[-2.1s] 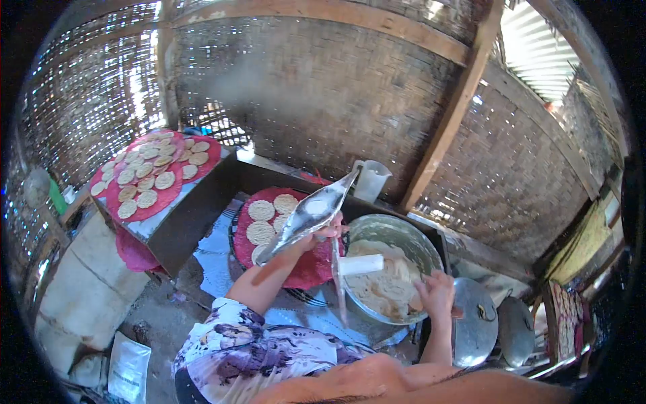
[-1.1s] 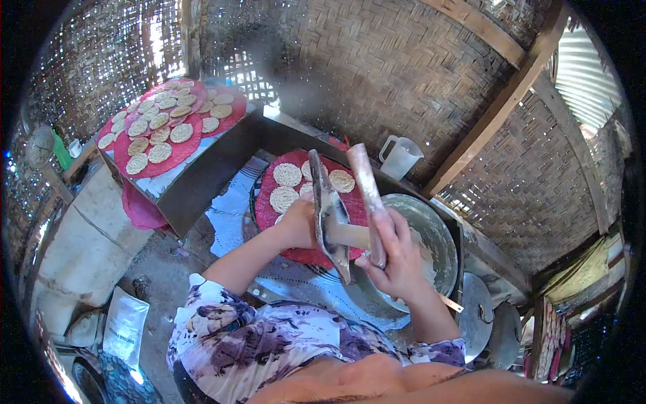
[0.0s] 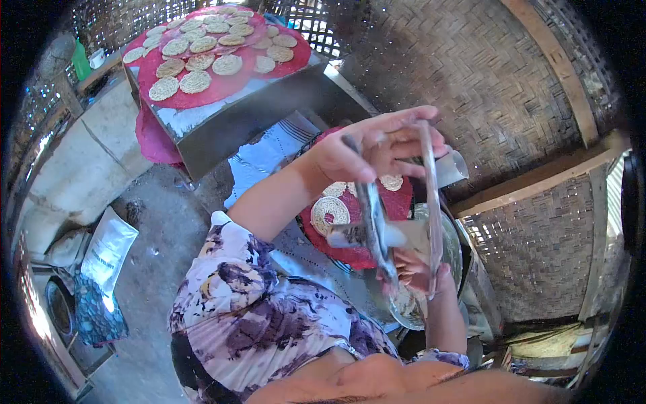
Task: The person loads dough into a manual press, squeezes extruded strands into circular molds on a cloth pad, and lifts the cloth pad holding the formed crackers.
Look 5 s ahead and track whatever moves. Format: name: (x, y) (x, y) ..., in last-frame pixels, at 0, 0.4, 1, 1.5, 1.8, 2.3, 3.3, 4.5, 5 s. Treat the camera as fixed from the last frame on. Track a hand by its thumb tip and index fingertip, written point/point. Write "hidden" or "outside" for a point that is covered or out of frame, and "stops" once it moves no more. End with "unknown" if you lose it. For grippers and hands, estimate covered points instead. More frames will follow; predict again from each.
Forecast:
metal dough press barrel with handles: (372, 224) (353, 210) (349, 207) (365, 205) (349, 210) (356, 221) (264, 185) (288, 191) (372, 187)
wooden press plunger with white piston: (431, 212) (389, 197) (375, 200) (397, 196) (374, 201) (384, 211) (230, 174) (257, 174) (411, 192)
white ring mold: (330, 215) (330, 215) (330, 215) (330, 215) (330, 215) (330, 215) (331, 217) (364, 217) (374, 219)
left hand: (367, 180)/(426, 109) (327, 113)/(356, 126) (314, 112)/(336, 133) (326, 83)/(362, 111) (311, 106)/(335, 132) (318, 112)/(357, 131) (281, 168)/(284, 153) (298, 174)/(298, 159) (368, 194)/(377, 164)
right hand: (447, 265)/(386, 250) (410, 239)/(380, 238) (395, 240)/(375, 241) (416, 240)/(386, 235) (397, 232)/(375, 245) (409, 247)/(382, 255) (354, 216)/(356, 219) (384, 221)/(386, 225) (422, 232)/(378, 223)

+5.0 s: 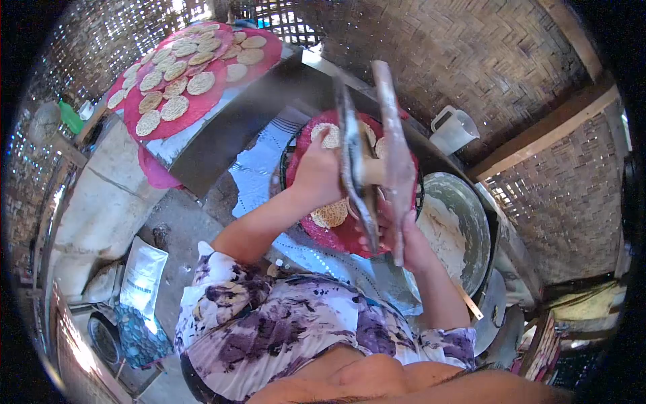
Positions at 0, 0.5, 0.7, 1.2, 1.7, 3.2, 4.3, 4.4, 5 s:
metal dough press barrel with handles: (353, 170) (390, 195) (388, 200) (379, 185) (382, 201) (272, 178) (275, 182) (278, 182) (297, 196)
wooden press plunger with white piston: (398, 167) (420, 186) (416, 187) (395, 169) (398, 192) (244, 173) (249, 174) (251, 175) (269, 179)
white ring mold: (360, 206) (360, 206) (360, 206) (360, 206) (360, 206) (366, 202) (378, 212) stops
round wire tray with red cloth pad: (348, 184) (348, 184) (348, 184) (348, 184) (348, 184) (348, 184) (348, 184) (354, 182) (364, 188)
left hand: (353, 178)/(356, 144) (350, 87)/(385, 107) (345, 98)/(369, 119) (330, 83)/(360, 95) (337, 103)/(363, 118) (260, 162)/(263, 156) (265, 168)/(269, 160) (268, 170)/(271, 161) (299, 180)/(295, 174)
right hand: (415, 211)/(370, 207) (442, 202)/(405, 228) (436, 202)/(412, 226) (417, 188)/(402, 215) (419, 212)/(412, 234) (384, 196)/(389, 197) (427, 183)/(430, 187) (426, 187)/(426, 193) (397, 248)/(390, 250)

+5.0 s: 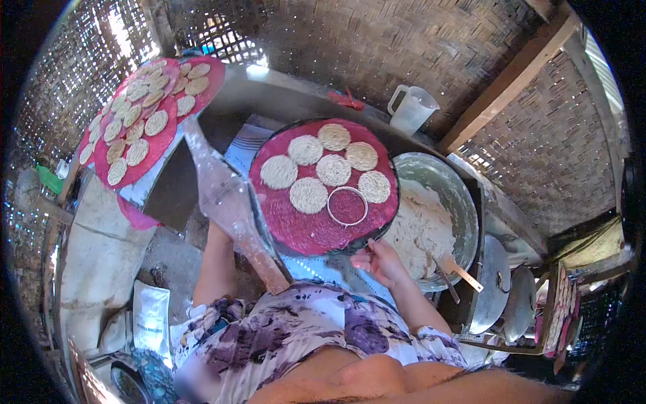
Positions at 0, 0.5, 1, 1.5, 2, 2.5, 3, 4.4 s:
metal dough press barrel with handles: (256, 210) (358, 191) (362, 207) (343, 196) (354, 184) (387, 187) (415, 271) (348, 309)
wooden press plunger with white piston: (227, 200) (380, 190) (375, 198) (358, 189) (370, 180) (404, 188) (433, 260) (423, 285)
left hand: (255, 195)/(251, 190) (364, 196)/(364, 171) (305, 114)/(340, 116) (297, 100)/(329, 107) (344, 146)/(354, 153) (368, 191)/(356, 196) (404, 254)/(401, 247) (388, 295)/(383, 291)
right hand: (371, 239)/(364, 243) (396, 231)/(369, 243) (401, 210)/(394, 237) (376, 210)/(373, 226) (389, 215)/(383, 224) (416, 226)/(406, 233) (442, 254)/(451, 235) (440, 276)/(442, 271)

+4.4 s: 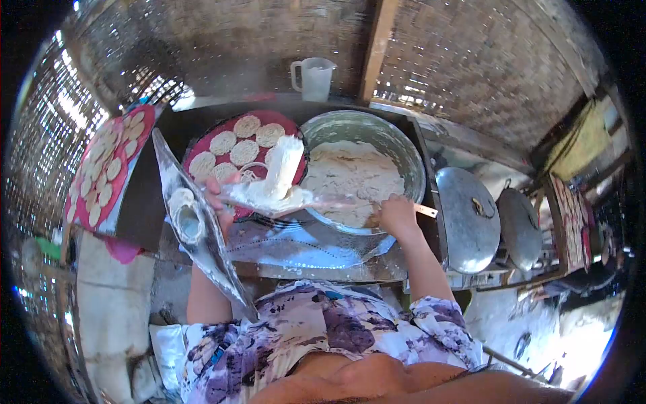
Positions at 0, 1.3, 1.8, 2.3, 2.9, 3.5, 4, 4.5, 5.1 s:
metal dough press barrel with handles: (190, 222) (218, 186) (286, 168) (317, 170) (293, 145) (323, 162) (310, 152) (308, 162) (338, 153)
wooden press plunger with white piston: (275, 197) (248, 202) (286, 201) (287, 206) (291, 195) (295, 203) (297, 201) (280, 206) (316, 199)
dough spatula with dark wooden handle: (378, 210) (379, 217) (394, 165) (334, 147) (364, 146) (328, 157) (358, 137) (321, 158) (331, 146)
left hand: (235, 212)/(220, 204) (222, 177)/(235, 173) (289, 168)/(297, 158) (319, 174)/(322, 154) (301, 125)/(317, 127) (323, 168)/(327, 147) (312, 150)/(321, 147) (318, 171)/(328, 156) (332, 153)/(340, 141)
right hand: (380, 213)/(382, 208) (380, 224)/(383, 222) (418, 198)/(417, 187) (348, 158)/(350, 143) (386, 159)/(395, 146) (332, 164)/(348, 157) (383, 152)/(397, 145) (331, 169)/(335, 162) (346, 161)/(355, 157)

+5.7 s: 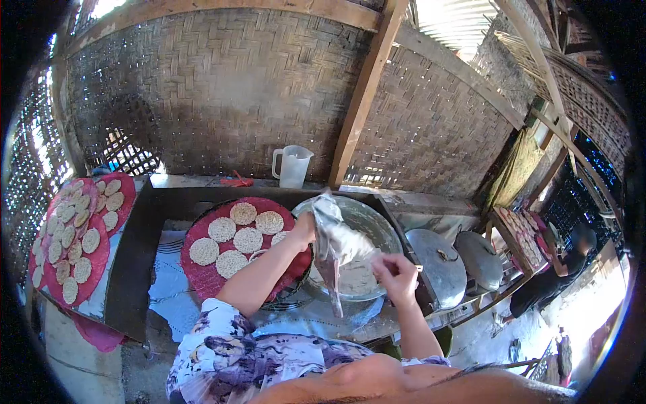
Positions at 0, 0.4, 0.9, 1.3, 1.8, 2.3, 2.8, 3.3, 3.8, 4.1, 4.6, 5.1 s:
metal dough press barrel with handles: (326, 224) (329, 223) (324, 225) (315, 214) (295, 189) (277, 186) (362, 248) (225, 198) (257, 253) (262, 251) (257, 235) (253, 243)
wooden press plunger with white piston: (330, 268) (325, 267) (323, 270) (324, 266) (309, 259) (320, 240) (346, 217) (307, 246) (339, 237) (297, 229) (277, 219) (278, 218)
dough spatula with dark wooden handle: (368, 254) (363, 251) (371, 251) (379, 257) (355, 254) (358, 277) (373, 268) (347, 278) stops
left hand: (329, 212)/(340, 212) (333, 221)/(338, 217) (337, 224)/(343, 216) (333, 226)/(337, 212) (290, 204)/(300, 207) (291, 196)/(295, 194) (355, 243)/(353, 235) (264, 222)/(259, 205) (278, 269)/(282, 244) (278, 259)/(281, 250) (272, 231)/(269, 218) (192, 177)/(226, 169)
right hand: (377, 257)/(383, 253) (371, 263)/(378, 259) (380, 266)/(386, 263) (390, 262)/(393, 260) (360, 263)/(362, 256) (367, 287)/(367, 283) (376, 275)/(375, 277) (380, 262)/(343, 252) (338, 255)/(326, 215) (303, 272)/(300, 224) (289, 271)/(287, 208) (311, 229)/(290, 249)

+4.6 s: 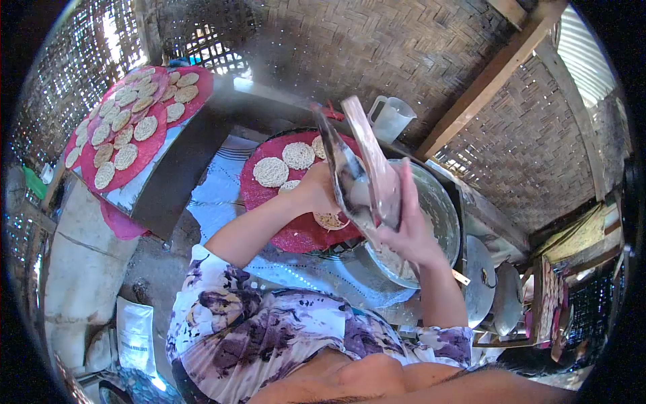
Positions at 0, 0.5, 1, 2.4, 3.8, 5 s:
metal dough press barrel with handles: (346, 182) (337, 189) (329, 187) (356, 165) (230, 206) (225, 197)
wooden press plunger with white piston: (380, 177) (378, 175) (350, 172) (376, 155) (201, 194) (198, 197)
white ring mold: (331, 212) (331, 212) (331, 212) (331, 212) (331, 212) (308, 233)
left hand: (367, 186)/(364, 168) (294, 91)/(339, 96) (282, 103)/(297, 123) (349, 160)/(357, 152) (247, 188)/(241, 182) (245, 190)/(236, 185)
right hand: (369, 240)/(394, 169) (407, 201)/(369, 209) (374, 191)/(361, 210) (396, 199)/(384, 183) (332, 241)/(354, 206) (332, 228)/(336, 228)

